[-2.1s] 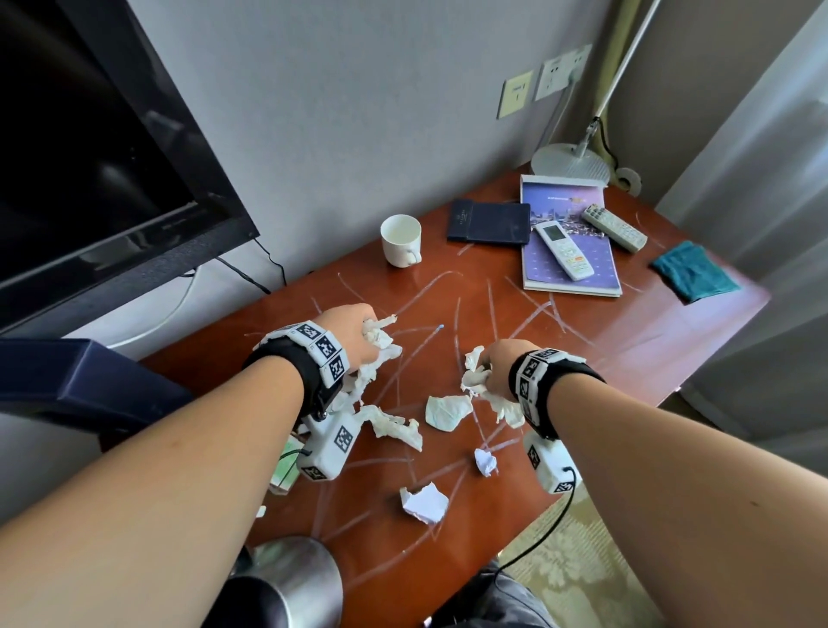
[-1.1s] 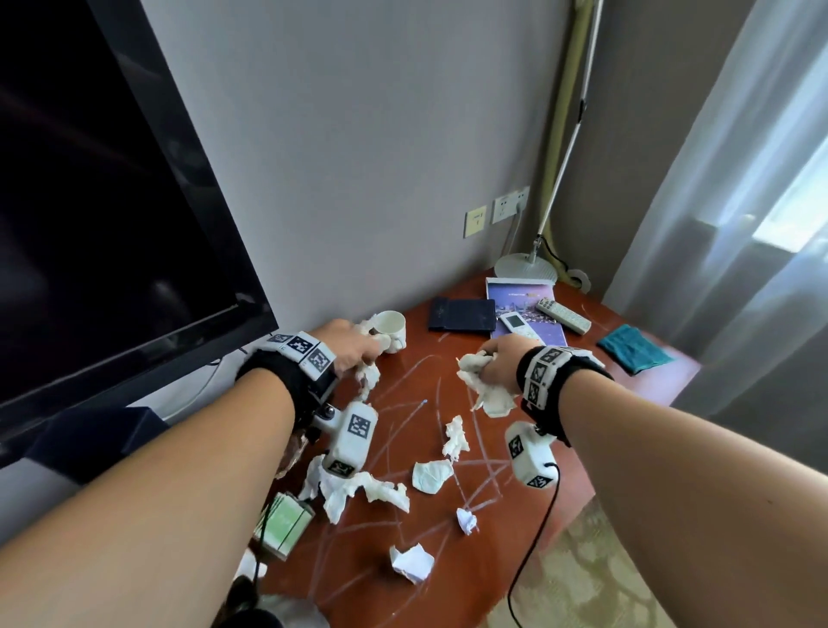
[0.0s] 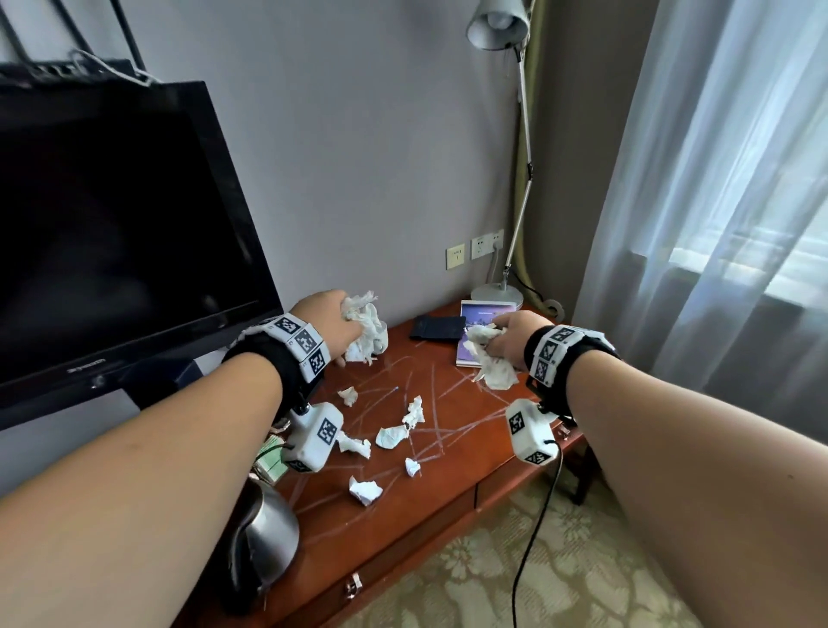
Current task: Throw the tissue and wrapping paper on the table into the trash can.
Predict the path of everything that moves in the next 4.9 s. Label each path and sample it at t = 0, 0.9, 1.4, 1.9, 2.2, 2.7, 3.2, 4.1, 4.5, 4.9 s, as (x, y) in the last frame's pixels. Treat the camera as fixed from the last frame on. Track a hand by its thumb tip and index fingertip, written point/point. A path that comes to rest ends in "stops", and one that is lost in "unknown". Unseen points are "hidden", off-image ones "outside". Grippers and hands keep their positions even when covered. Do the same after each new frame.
crumpled white tissue wad: (365, 326) outside outside outside outside outside outside outside outside outside
crumpled white tissue bunch: (490, 356) (224, 563) outside outside outside outside outside outside stops
left hand: (355, 320)/(349, 321) outside outside outside outside outside outside outside outside outside
right hand: (488, 344)/(487, 340) (169, 598)/(161, 588) outside outside outside outside outside outside outside outside

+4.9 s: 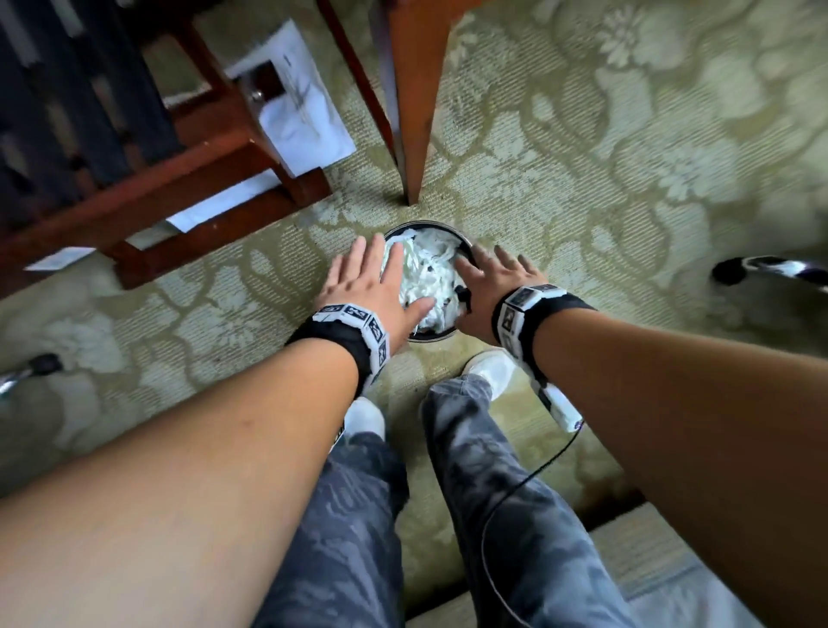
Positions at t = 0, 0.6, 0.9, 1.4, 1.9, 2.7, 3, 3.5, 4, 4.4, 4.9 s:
left hand: (429, 294)/(399, 241) (499, 341)/(441, 101) unknown
right hand: (454, 317)/(459, 252) (572, 323)/(704, 137) unknown

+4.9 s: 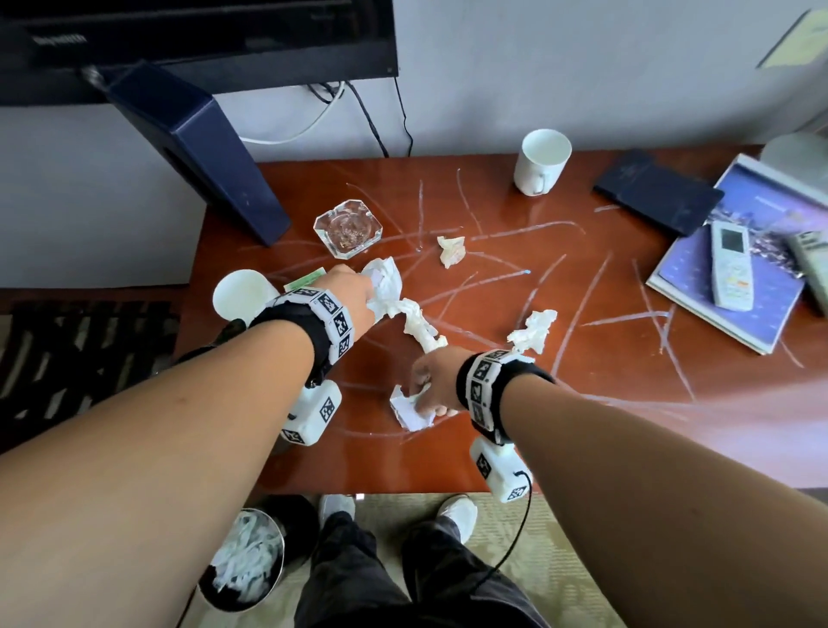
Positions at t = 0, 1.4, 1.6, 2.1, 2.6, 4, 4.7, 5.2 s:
white tissue strip and scraps: (395, 298) (407, 309) (402, 301) (394, 286) (410, 306) (439, 224) (483, 185) (285, 565)
crumpled wrapping paper scraps: (414, 407) (527, 340) (525, 341) (526, 308) (512, 307) (513, 268) (683, 304) outside
left hand: (364, 307)/(365, 288) (423, 341)/(411, 308) (410, 329)/(407, 310) (385, 310)/(391, 293) (399, 307)/(399, 282) (432, 207)/(442, 197) (473, 152)/(489, 123) outside
right hand: (424, 410)/(415, 399) (547, 335)/(532, 301) (543, 336)/(531, 318) (538, 308)/(542, 298) (524, 307)/(512, 300) (526, 268)/(518, 263) (721, 315)/(709, 288) unknown

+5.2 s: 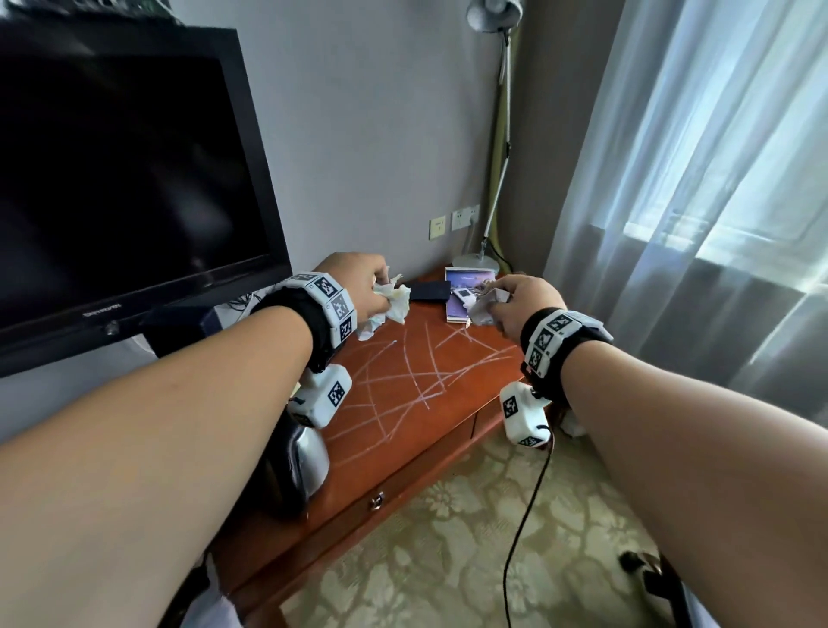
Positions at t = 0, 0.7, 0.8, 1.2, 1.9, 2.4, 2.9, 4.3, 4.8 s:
white tissue strip and scraps: (389, 304) (332, 522) (305, 546) outside outside outside outside outside outside
crumpled wrapping paper scraps: (483, 304) (490, 501) (473, 517) (304, 607) outside outside outside outside hidden
left hand: (385, 302)/(385, 287) (335, 536)/(328, 504) (308, 562)/(298, 530) outside outside outside outside outside outside
right hand: (496, 305)/(483, 297) (504, 497)/(488, 487) (486, 518)/(471, 506) (317, 608)/(304, 597) outside outside outside outside outside

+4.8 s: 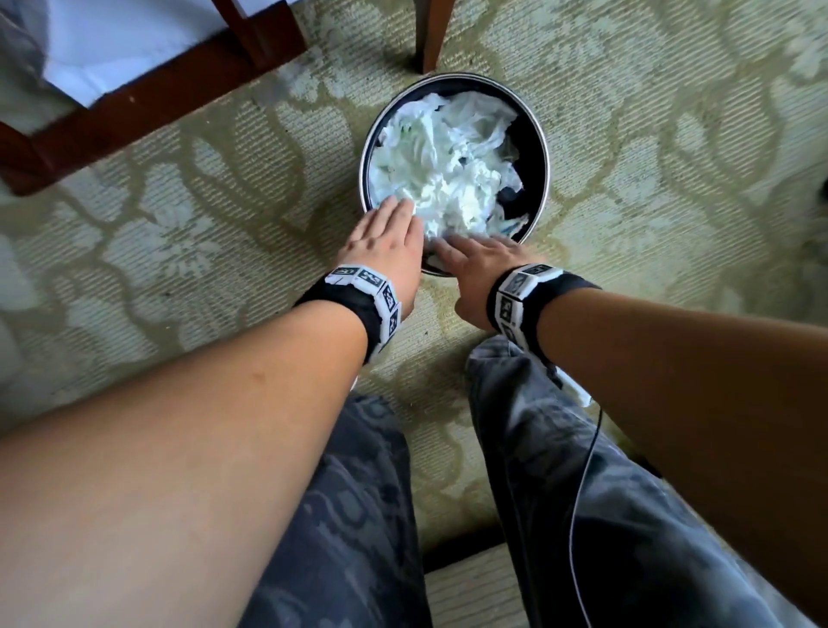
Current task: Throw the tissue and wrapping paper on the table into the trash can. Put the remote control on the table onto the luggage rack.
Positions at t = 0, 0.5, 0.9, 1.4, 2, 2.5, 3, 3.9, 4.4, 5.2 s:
left hand: (387, 270)/(415, 207) (408, 269)/(419, 202) (486, 125)/(428, 68) unknown
right hand: (465, 291)/(435, 234) (476, 286)/(457, 225) (559, 187)/(554, 91) unknown

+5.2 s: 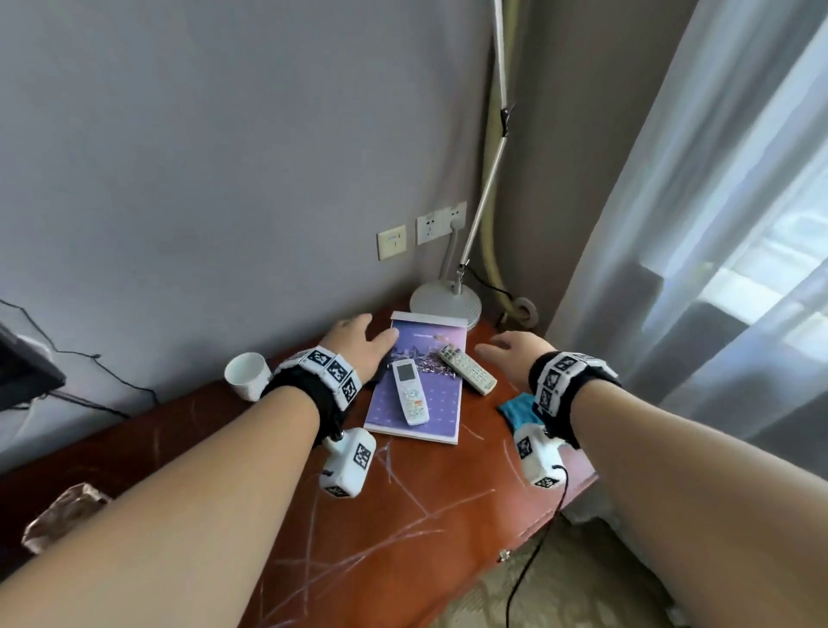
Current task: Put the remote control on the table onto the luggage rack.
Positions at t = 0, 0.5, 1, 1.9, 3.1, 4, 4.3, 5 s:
white remote with display: (410, 391) (410, 391) (410, 391) (409, 386) (367, 287) (326, 532) outside hidden
grey TV remote: (467, 369) (467, 369) (467, 369) (461, 368) (477, 290) (536, 492) outside outside
left hand: (392, 331)/(366, 316) (363, 345)/(364, 363) (374, 377)/(376, 390) (425, 389)/(407, 399) (390, 293)/(384, 294) (358, 539)/(335, 510) outside unknown
right hand: (473, 347)/(486, 346) (488, 346)/(484, 353) (476, 353)/(477, 356) (458, 386)/(467, 367) (454, 296)/(466, 295) (532, 469)/(503, 466) (271, 618)/(265, 619) outside

